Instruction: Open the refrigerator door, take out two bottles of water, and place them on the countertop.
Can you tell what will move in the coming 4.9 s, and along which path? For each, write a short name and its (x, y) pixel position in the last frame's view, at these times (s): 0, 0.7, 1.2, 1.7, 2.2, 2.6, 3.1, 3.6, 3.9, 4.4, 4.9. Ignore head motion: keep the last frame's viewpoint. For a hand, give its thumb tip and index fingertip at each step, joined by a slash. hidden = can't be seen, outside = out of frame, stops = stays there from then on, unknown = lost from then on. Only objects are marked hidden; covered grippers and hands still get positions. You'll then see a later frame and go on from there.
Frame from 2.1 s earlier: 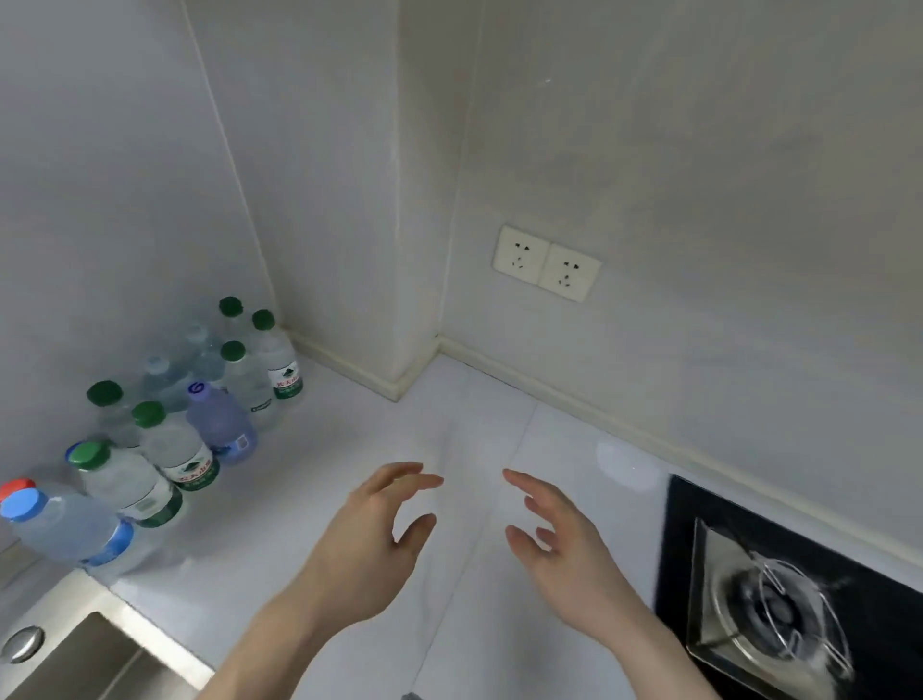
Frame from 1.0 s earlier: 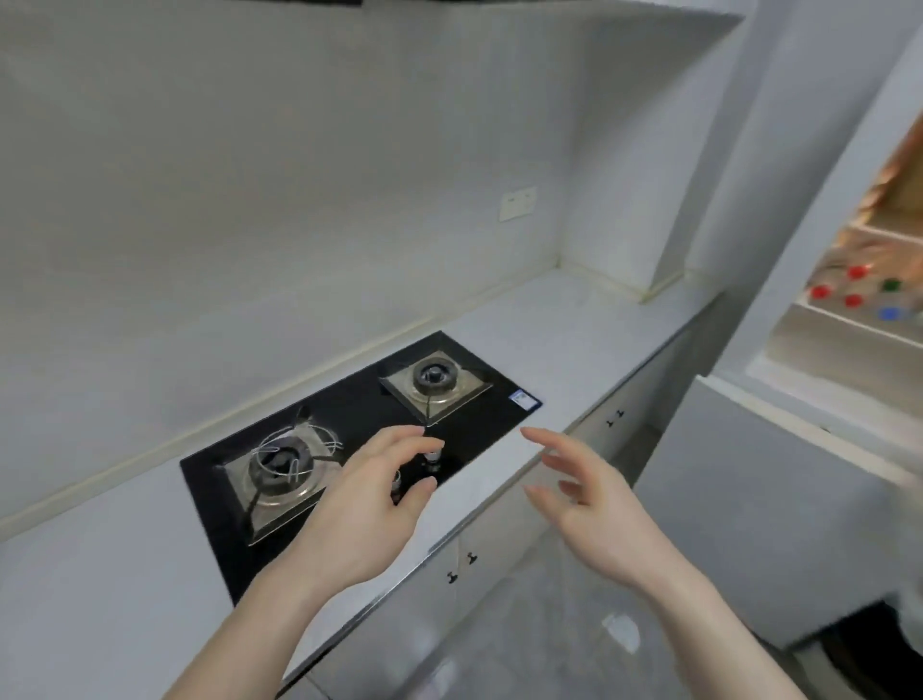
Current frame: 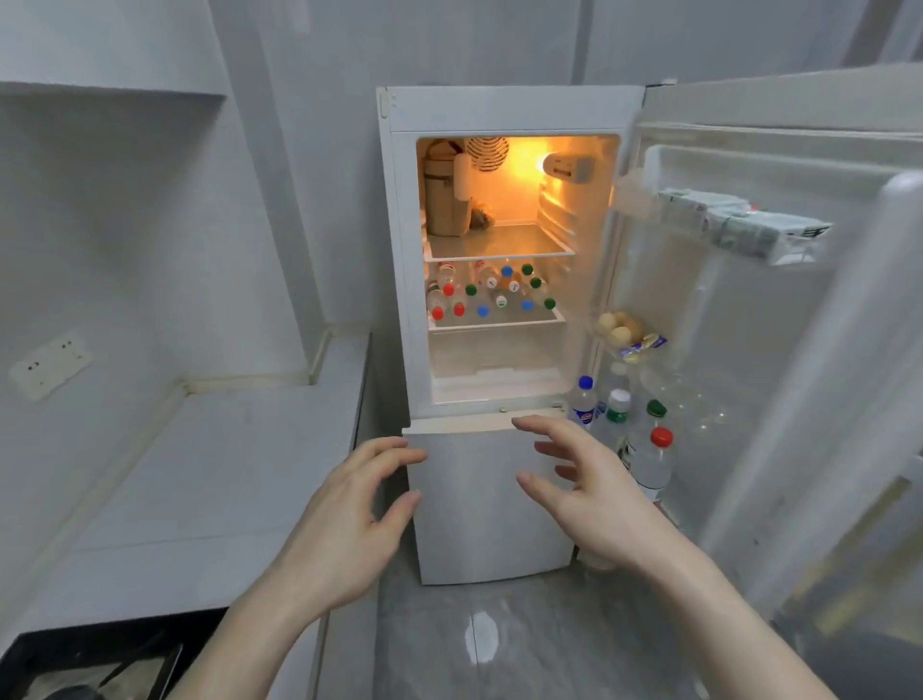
red-capped water bottle with red label: (447, 279) (447, 279) (447, 279) (447, 279) (447, 279) (447, 269) (448, 268) (451, 272) (452, 269) (442, 338) (380, 382)
green-capped clear water bottle: (469, 279) (469, 279) (469, 279) (469, 279) (469, 279) (469, 272) (471, 273) (477, 276) (483, 273) (474, 324) (414, 373)
left hand: (412, 489)/(426, 453) (479, 333)/(487, 314) (472, 308)/(477, 295) (465, 291)/(462, 285) (455, 278)/(449, 281) (452, 282)/(452, 293) (452, 286)/(451, 283) (453, 275)/(456, 276) (462, 270)/(457, 269) (443, 318)/(441, 314) (380, 371)/(376, 365)
right hand: (520, 474)/(513, 421) (537, 325)/(535, 294) (518, 299)/(517, 276) (491, 290)/(493, 277) (478, 280)/(483, 280) (472, 281)/(477, 283) (473, 279)/(481, 280) (483, 272)/(480, 271) (493, 268)/(487, 271) (471, 291)/(478, 303) (410, 353)/(413, 350)

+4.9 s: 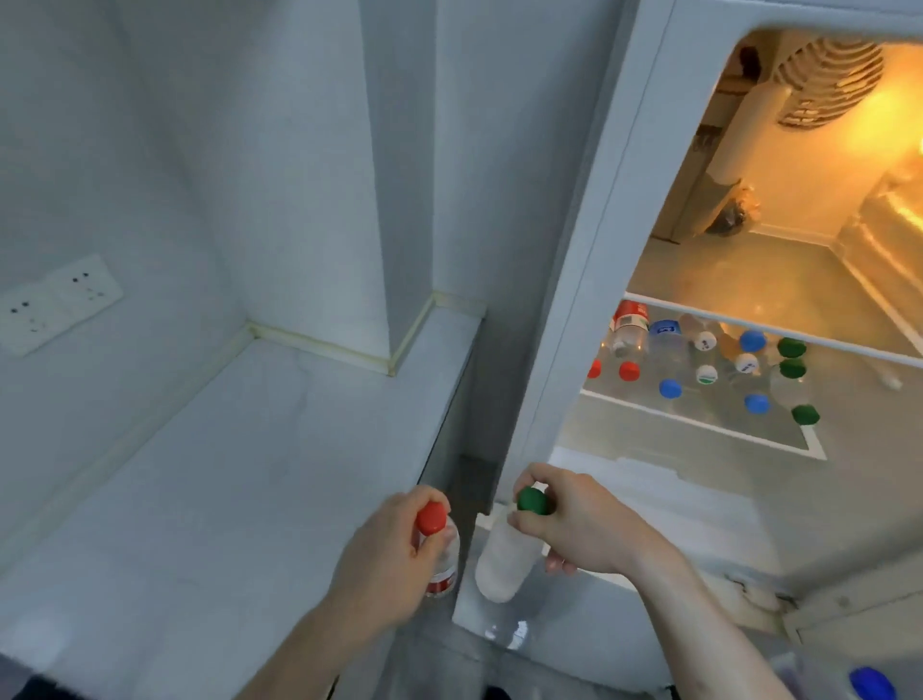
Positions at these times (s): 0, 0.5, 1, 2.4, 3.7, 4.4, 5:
red-capped water bottle with red label: (440, 554) (321, 577) outside hidden hidden hidden hidden
green-capped clear water bottle: (509, 551) (407, 515) (270, 656) hidden hidden hidden hidden
left hand: (447, 526)/(444, 511) (320, 560)/(315, 549) outside unknown
right hand: (514, 513)/(522, 507) (395, 488)/(400, 480) (238, 653)/(234, 647) unknown

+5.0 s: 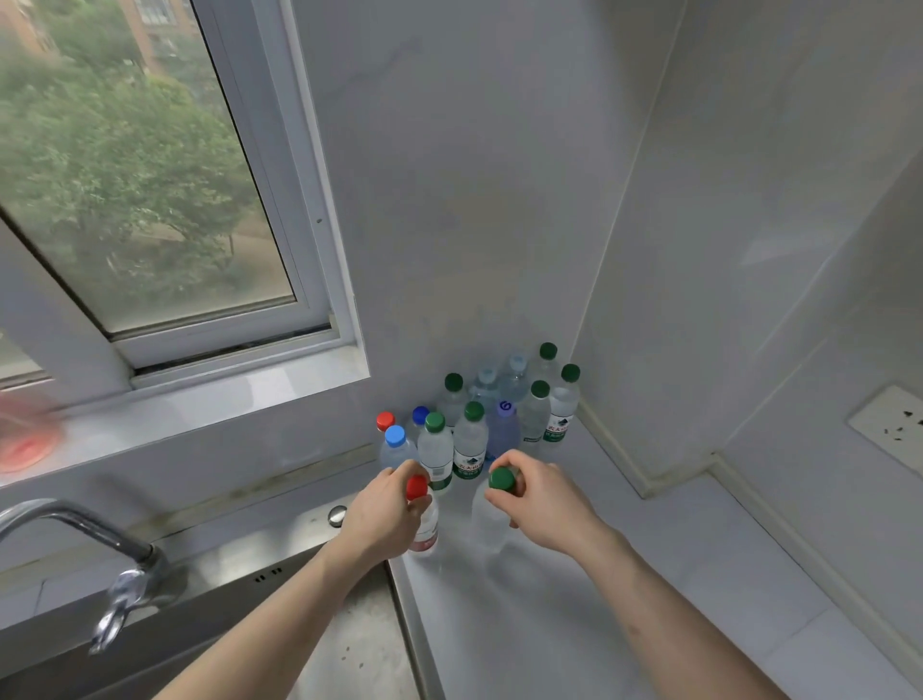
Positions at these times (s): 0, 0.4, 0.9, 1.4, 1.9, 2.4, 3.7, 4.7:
red-capped water bottle with red label: (423, 518) (418, 504) (416, 501) (409, 504) (409, 504) (409, 504) hidden hidden
green-capped clear water bottle: (492, 514) (473, 496) (448, 491) (446, 490) (446, 490) (446, 490) hidden hidden
left hand: (428, 492)/(425, 481) (422, 470)/(419, 461) (417, 470)/(413, 455) (390, 486)/(396, 458) (360, 581)/(374, 559) outside unknown
right hand: (490, 492)/(496, 483) (462, 468)/(472, 460) (437, 466)/(446, 459) (453, 481)/(454, 435) (480, 568)/(477, 508) outside unknown

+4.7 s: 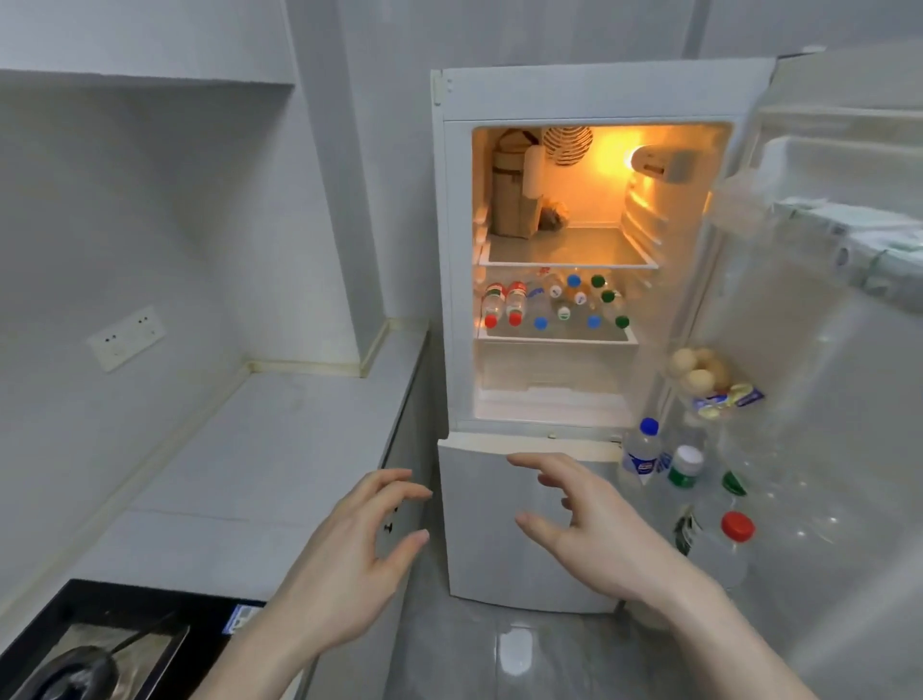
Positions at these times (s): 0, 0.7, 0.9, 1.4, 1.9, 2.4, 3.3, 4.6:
blue-capped clear water bottle: (570, 274) (570, 274) (570, 274) (570, 274) (570, 274) (569, 272) (557, 277) (389, 429)
green-capped clear water bottle: (593, 276) (593, 276) (593, 276) (593, 276) (593, 276) (603, 277) (597, 280) (438, 419)
left hand: (424, 530)/(432, 497) (487, 381)/(494, 364) (485, 364)/(492, 349) (537, 314)/(538, 300) (575, 281)/(566, 283) (580, 276)/(570, 283) (557, 284)/(561, 284) (390, 427)/(390, 415)
right hand: (522, 512)/(511, 454) (555, 388)/(556, 353) (547, 368)/(549, 338) (570, 306)/(577, 293) (590, 275)/(603, 280) (597, 279)/(602, 282) (603, 286)/(593, 282) (441, 407)/(440, 402)

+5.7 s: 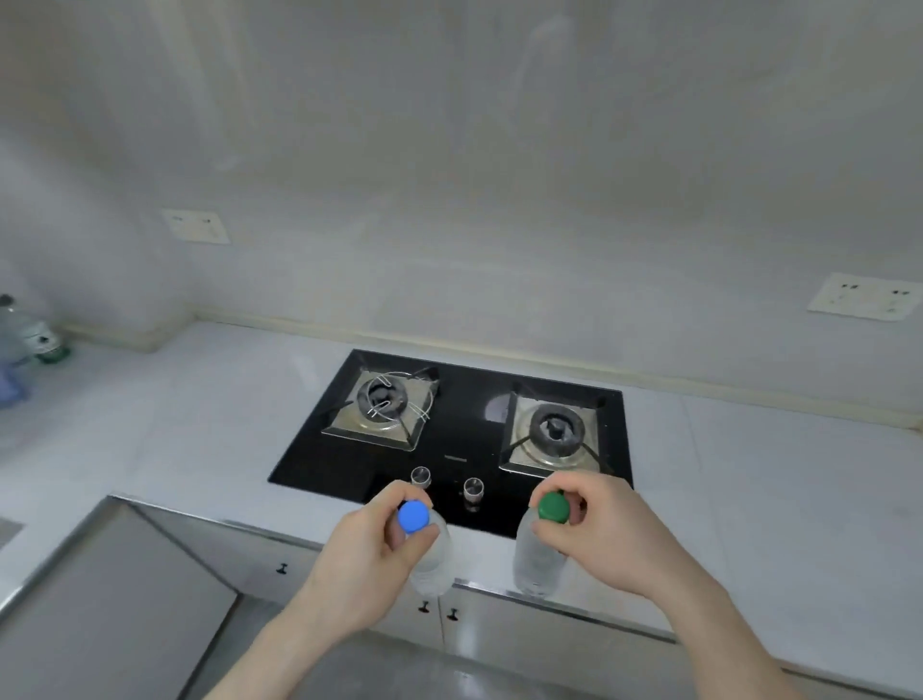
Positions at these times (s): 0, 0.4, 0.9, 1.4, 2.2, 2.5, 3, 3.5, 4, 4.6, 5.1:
blue-capped clear water bottle: (428, 554) (119, 580) outside outside outside outside outside outside outside outside outside
green-capped clear water bottle: (541, 550) (247, 545) (40, 510) (3, 393) (4, 320) outside outside outside outside outside outside
left hand: (436, 529)/(431, 517) (176, 534)/(172, 525) outside outside outside outside outside outside outside outside outside
right hand: (543, 528)/(538, 514) (289, 509)/(283, 500) (88, 478)/(91, 466) (29, 404)/(35, 394) (32, 334)/(36, 327) (16, 325)/(20, 319) outside outside outside outside outside

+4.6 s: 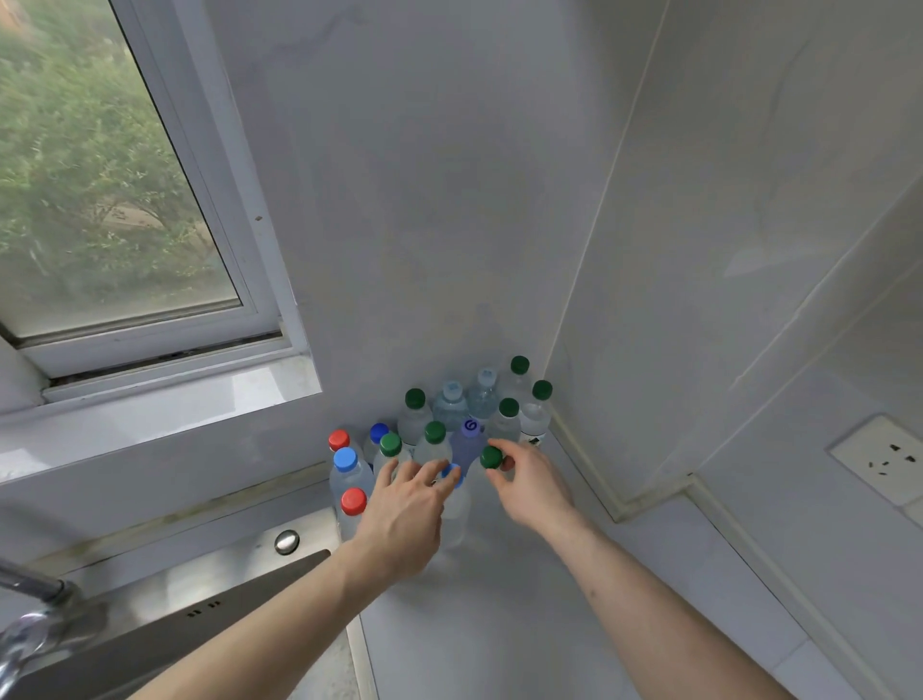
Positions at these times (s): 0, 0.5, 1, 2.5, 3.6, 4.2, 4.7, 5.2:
blue-capped clear water bottle: (451, 508) (452, 518) (452, 520) outside hidden hidden hidden hidden
green-capped clear water bottle: (486, 494) (488, 497) (486, 502) outside hidden hidden hidden hidden
left hand: (436, 498)/(459, 451) (458, 488)/(463, 453) (452, 475)/(462, 457) outside unknown
right hand: (490, 466)/(490, 437) (506, 491)/(503, 438) (507, 497)/(503, 440) outside unknown

